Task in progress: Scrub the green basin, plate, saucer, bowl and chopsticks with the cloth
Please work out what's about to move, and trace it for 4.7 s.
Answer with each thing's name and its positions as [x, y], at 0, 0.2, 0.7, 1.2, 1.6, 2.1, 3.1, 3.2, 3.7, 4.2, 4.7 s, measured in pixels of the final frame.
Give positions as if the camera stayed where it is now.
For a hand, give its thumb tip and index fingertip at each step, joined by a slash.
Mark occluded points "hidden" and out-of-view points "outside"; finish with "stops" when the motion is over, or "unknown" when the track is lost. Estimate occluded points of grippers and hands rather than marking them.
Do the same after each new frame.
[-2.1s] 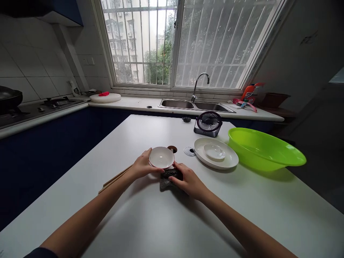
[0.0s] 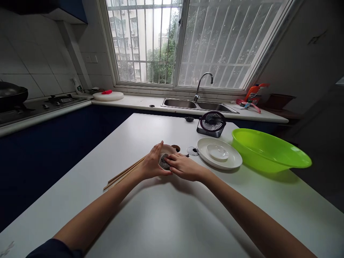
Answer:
small white bowl: [167, 156] [169, 155] [170, 157] [172, 154] [174, 154] stops
gray cloth: [165, 162] [167, 163] [168, 162] [170, 160] [171, 163] [171, 163] [172, 160] [172, 160] [174, 159] [175, 158] [177, 159]
left hand: [171, 172]/[165, 141] [172, 173]/[166, 139] [169, 174]/[171, 138] [170, 163]/[172, 144] [166, 155]/[171, 144] [169, 145]/[175, 142] [172, 171]/[173, 143] [172, 171]/[173, 142] [173, 169]/[174, 140] [173, 169]/[175, 140] [171, 170]/[177, 142]
right hand: [169, 168]/[164, 165] [173, 176]/[164, 167] [170, 174]/[167, 168] [171, 169]/[166, 164] [169, 172]/[164, 161] [171, 174]/[166, 161] [173, 168]/[167, 164] [173, 168]/[167, 162] [176, 165]/[167, 164] [179, 165]/[170, 165] [181, 167]/[176, 167]

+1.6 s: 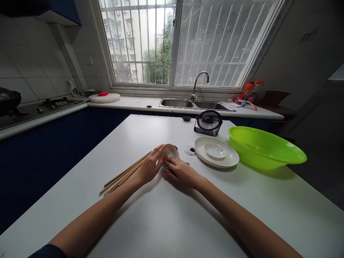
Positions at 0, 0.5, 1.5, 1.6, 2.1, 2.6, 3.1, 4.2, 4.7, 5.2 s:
gray cloth: [167, 164] [167, 164] [167, 161] [168, 161] [169, 160] [171, 159] [173, 160] [173, 154] [172, 154] [172, 164]
left hand: [161, 156]/[166, 145] [165, 146]/[171, 142] [168, 172]/[168, 144] [169, 173]/[169, 142] [169, 170]/[169, 141] [169, 170]/[171, 141] [167, 172]/[173, 142] [168, 172]/[172, 139] stops
right hand: [165, 173]/[161, 162] [168, 175]/[162, 162] [169, 169]/[163, 165] [169, 169]/[163, 163] [172, 166]/[163, 165] [175, 166]/[167, 166] [177, 168]/[172, 168] [176, 157]/[170, 155] [173, 155]/[168, 150] [172, 165]/[166, 165]

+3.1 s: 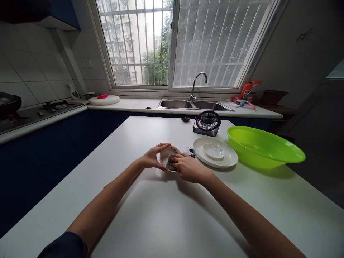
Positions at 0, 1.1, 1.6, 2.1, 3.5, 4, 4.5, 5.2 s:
gray cloth: [172, 161] [171, 155] [170, 155] [171, 166] [172, 165] [174, 164] [189, 149] [191, 166]
left hand: [166, 173]/[171, 144] [166, 173]/[171, 140] [168, 174]/[172, 141] [167, 175]/[172, 140] [166, 173]/[170, 141] [166, 173]/[173, 147] [164, 171]/[168, 160] [162, 169]/[168, 168]
right hand: [176, 169]/[171, 169] [175, 158]/[169, 156] [172, 156]/[166, 152] [170, 166]/[164, 166] [177, 166]/[173, 173] [178, 165]/[172, 166] [193, 152]/[188, 148] [196, 169]/[190, 163]

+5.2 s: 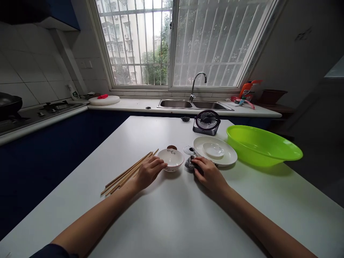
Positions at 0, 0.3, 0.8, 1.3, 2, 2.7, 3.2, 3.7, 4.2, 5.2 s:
gray cloth: [191, 164] [195, 164] [207, 169] [207, 169] [197, 166] [192, 162] [187, 155] [176, 154] [171, 161] [182, 152]
left hand: [163, 167]/[169, 166] [161, 161]/[167, 160] [162, 156]/[165, 158] [169, 173]/[166, 151] [165, 168]/[162, 150] [164, 167]/[163, 150] [165, 168]/[163, 150] [164, 168]/[162, 150] [164, 167]/[160, 150] [166, 165]/[160, 149]
right hand: [196, 167]/[191, 161] [188, 165]/[183, 154] [175, 174]/[175, 154] [176, 170]/[177, 150] [191, 163]/[194, 158] [187, 162]/[184, 161] [188, 161]/[182, 157] [178, 157]/[173, 146] [175, 164]/[168, 157] [184, 153]/[178, 145]

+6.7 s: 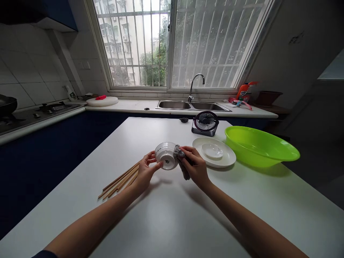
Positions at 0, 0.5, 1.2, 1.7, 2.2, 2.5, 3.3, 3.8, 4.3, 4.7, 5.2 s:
small white bowl: [167, 156] [165, 154] [166, 154] [167, 155] [168, 155] [170, 156] [168, 160] [172, 162] [168, 158] stops
left hand: [163, 161]/[157, 152] [161, 158]/[157, 153] [162, 159]/[157, 156] [166, 162]/[158, 159] [169, 164]/[162, 161] [168, 164]/[162, 154] [167, 167]/[164, 153] [170, 170]/[164, 154] [167, 162]/[159, 153] [167, 161]/[161, 155] [165, 159]/[162, 160]
right hand: [181, 156]/[179, 147] [179, 160]/[176, 150] [179, 161]/[177, 150] [175, 162]/[178, 149] [177, 162]/[178, 148] [177, 161]/[178, 148] [177, 165]/[172, 150] [183, 156]/[177, 145] [180, 161]/[175, 149] [182, 158]/[178, 145] [183, 156]/[180, 143]

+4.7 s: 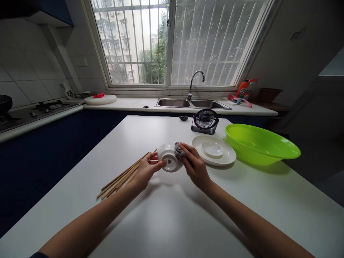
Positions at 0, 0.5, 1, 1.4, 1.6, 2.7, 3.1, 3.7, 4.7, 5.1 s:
gray cloth: [180, 151] [181, 150] [178, 153] [178, 153] [177, 156] [174, 160] [183, 161] [177, 157] [183, 165] [184, 165]
left hand: [167, 160]/[161, 154] [165, 158]/[162, 159] [165, 157]/[164, 160] [166, 159]/[166, 162] [165, 158]/[165, 162] [162, 156]/[163, 163] [162, 157]/[163, 160] [164, 157]/[159, 160] [166, 162]/[162, 153] [172, 176]/[165, 149]
right hand: [182, 157]/[179, 144] [183, 155]/[180, 142] [181, 161]/[176, 148] [181, 161]/[177, 149] [178, 165]/[174, 154] [177, 167]/[171, 159] [173, 177]/[164, 174] [180, 164]/[175, 155] [180, 159]/[178, 151] [182, 157]/[179, 151]

